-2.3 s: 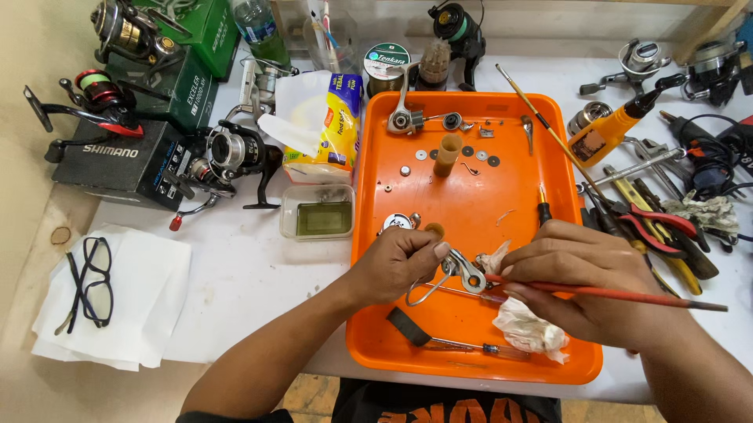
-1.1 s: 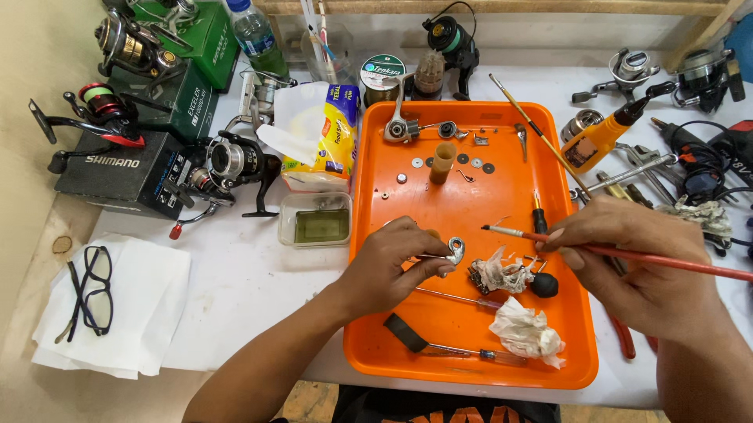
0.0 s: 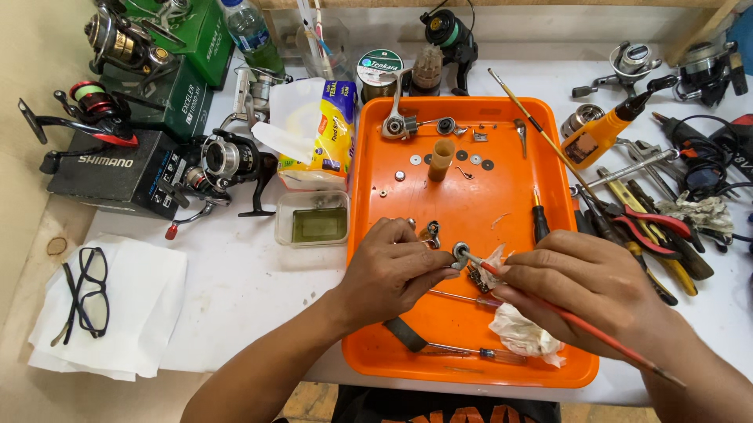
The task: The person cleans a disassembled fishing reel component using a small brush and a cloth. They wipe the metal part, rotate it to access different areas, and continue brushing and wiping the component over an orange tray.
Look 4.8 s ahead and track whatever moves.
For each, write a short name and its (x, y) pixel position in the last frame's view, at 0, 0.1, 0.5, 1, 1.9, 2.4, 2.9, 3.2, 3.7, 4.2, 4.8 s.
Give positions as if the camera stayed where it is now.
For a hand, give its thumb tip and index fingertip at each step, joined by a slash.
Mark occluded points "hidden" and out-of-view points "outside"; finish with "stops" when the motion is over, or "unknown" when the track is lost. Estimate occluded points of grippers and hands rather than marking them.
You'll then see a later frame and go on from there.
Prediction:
red-handled small paintbrush: (573, 320) (577, 310) (600, 284) (597, 273) (581, 314) (576, 321) (586, 276) (591, 279) (603, 264) (589, 255) (559, 266)
silver reel bail arm with wire: (454, 251) (454, 251) (452, 250) (454, 253) (455, 255) (453, 253) (454, 252) (451, 248) (428, 239) (444, 262) (446, 263)
left hand: (455, 270)/(450, 262) (457, 271)/(452, 261) (455, 268)/(448, 260) (453, 273)/(451, 262) (454, 272)/(451, 265) (455, 272)/(453, 260) (456, 270)/(450, 257) (449, 268)/(449, 255) (420, 243)/(422, 240) (435, 278)/(435, 271) (433, 277)/(438, 271)
right hand: (496, 292)/(502, 273) (496, 288)/(508, 273) (514, 266)/(524, 261) (525, 269)/(508, 263) (517, 292)/(503, 275) (508, 294)/(495, 278) (510, 268)/(502, 264) (517, 269)/(500, 257) (539, 250)/(521, 247) (517, 255)/(508, 247) (500, 263)/(490, 249)

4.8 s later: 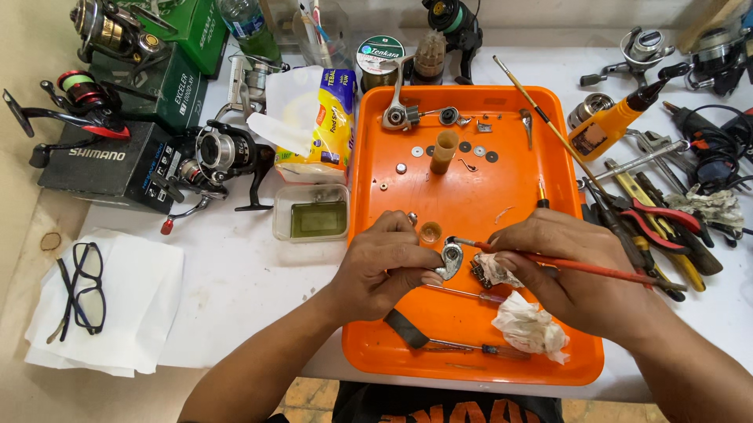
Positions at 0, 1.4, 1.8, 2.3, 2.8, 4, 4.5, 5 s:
red-handled small paintbrush: (567, 264) (539, 296) (625, 265) (616, 318) (620, 273) (518, 269) (529, 268) (611, 327)
silver reel bail arm with wire: (448, 260) (421, 252) (459, 262) (463, 264) (457, 253) (431, 242) (456, 255) (442, 239)
left hand: (435, 274)/(440, 268) (412, 211)/(410, 245) (457, 279)/(448, 276) (462, 280)/(449, 273) (452, 268)/(444, 266) (417, 232)/(400, 197) (452, 268)/(447, 264) (439, 252)/(434, 247)
right hand: (505, 261)/(495, 245) (489, 270)/(482, 259) (614, 262)/(594, 250) (535, 299)/(533, 280) (580, 266)/(561, 250) (470, 269)/(468, 251) (479, 270)/(478, 238) (533, 305)/(507, 277)

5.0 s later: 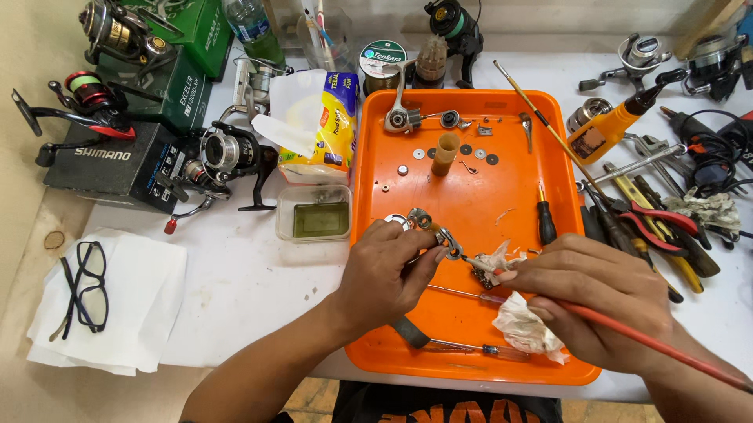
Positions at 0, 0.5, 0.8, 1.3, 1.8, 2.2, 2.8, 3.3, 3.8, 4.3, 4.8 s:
red-handled small paintbrush: (609, 323) (571, 325) (569, 324) (576, 308) (565, 319) (595, 298) (590, 285) (577, 314) (578, 308) (581, 303) (562, 316)
left hand: (441, 251)/(436, 247) (444, 249)/(437, 244) (443, 247)/(439, 242) (445, 247)/(440, 241) (444, 249)/(442, 243) (442, 246)/(440, 249) (448, 255)/(446, 250) (449, 254)/(447, 255) (450, 253)/(447, 258) (449, 252)/(447, 253) (445, 248)/(441, 247)
right hand: (533, 302)/(508, 274) (503, 296)/(487, 277) (508, 298)/(493, 276) (507, 284)/(502, 272) (497, 294)/(491, 276) (518, 280)/(503, 264) (520, 279)/(505, 276) (514, 296)/(500, 284) (516, 292)/(503, 287) (518, 291)/(506, 280) (499, 294)/(505, 276)

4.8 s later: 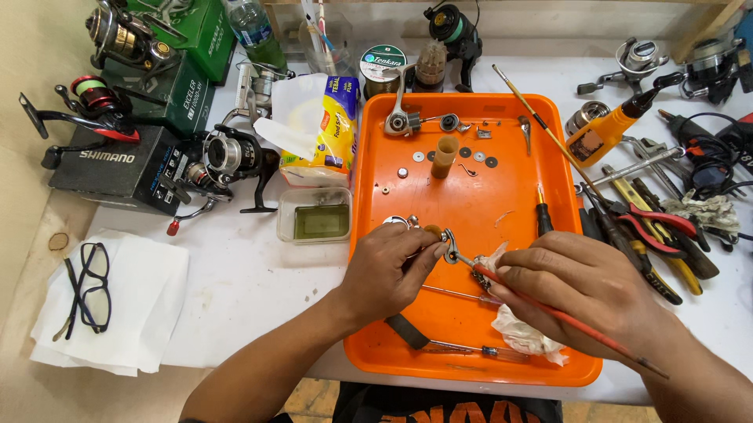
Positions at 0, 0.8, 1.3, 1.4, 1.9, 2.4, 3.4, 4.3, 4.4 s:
red-handled small paintbrush: (559, 315) (604, 282) (593, 289) (593, 285) (590, 306) (626, 330) (489, 241) (520, 232) (573, 247)
silver reel bail arm with wire: (446, 243) (444, 243) (445, 248) (447, 248) (453, 257) (450, 252) (425, 227) stops
left hand: (444, 248)/(440, 248) (437, 248)/(436, 247) (442, 254)/(439, 252) (441, 255)/(440, 250) (450, 261)/(445, 260) (444, 256)/(444, 250) (424, 231)/(423, 233) stops
right hand: (497, 294)/(502, 275) (529, 267)/(534, 273) (509, 284)/(517, 275) (512, 285)/(516, 272) (517, 294)/(510, 291) (565, 313)/(548, 302) (458, 237)/(451, 233) (474, 234)/(468, 227) (512, 234)/(501, 228)

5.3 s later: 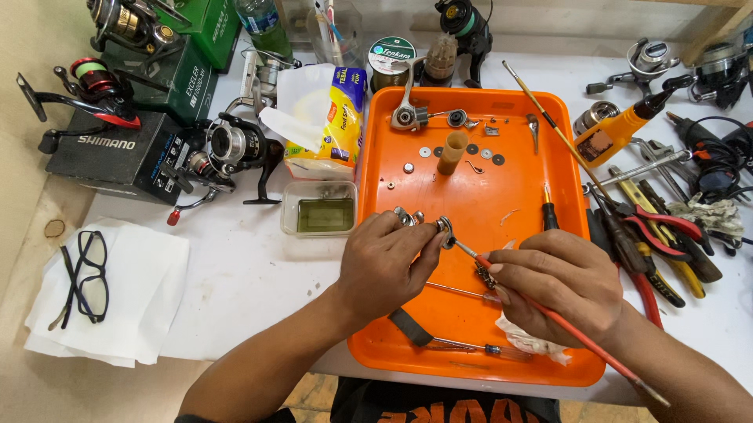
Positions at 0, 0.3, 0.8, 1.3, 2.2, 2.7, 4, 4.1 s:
red-handled small paintbrush: (558, 321) (588, 291) (604, 279) (630, 228) (574, 166) (596, 134) (487, 216) (487, 215)
silver reel bail arm with wire: (440, 229) (443, 231) (446, 236) (445, 232) (427, 219) (417, 212) (427, 222) (427, 222)
left hand: (442, 236)/(436, 234) (442, 238)/(438, 231) (442, 240)/(440, 238) (442, 237)/(439, 239) (420, 223)/(415, 229) (408, 217)/(407, 221) (422, 223)/(422, 229) (421, 222)/(421, 227)
right hand: (497, 290)/(496, 270) (516, 271)/(510, 258) (526, 266)/(511, 252) (570, 221)/(552, 212) (603, 183)/(559, 133) (604, 152)/(581, 141) (493, 223)/(483, 214) (493, 224)/(483, 214)

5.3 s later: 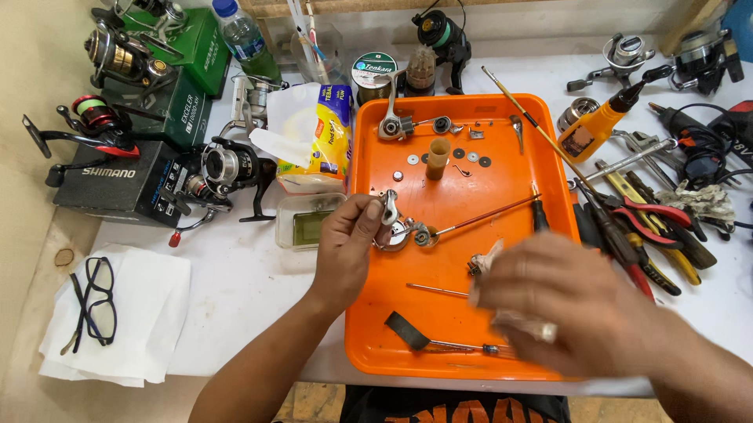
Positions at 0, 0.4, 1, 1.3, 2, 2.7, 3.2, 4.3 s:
silver reel bail arm with wire: (399, 220) (417, 232) (426, 249) (450, 272) (460, 302) (496, 220) (493, 212) (499, 213)
round silver reel rotor: (392, 235) (392, 235) (392, 235) (392, 235) (392, 235) (395, 232) (399, 221) (435, 253)
left hand: (377, 207)/(388, 222) (394, 229)/(413, 233) (403, 252)/(425, 258) (438, 289)/(446, 284) (449, 292)/(466, 291) (410, 243)/(398, 198) (410, 230)/(402, 210) (435, 282)/(424, 229)

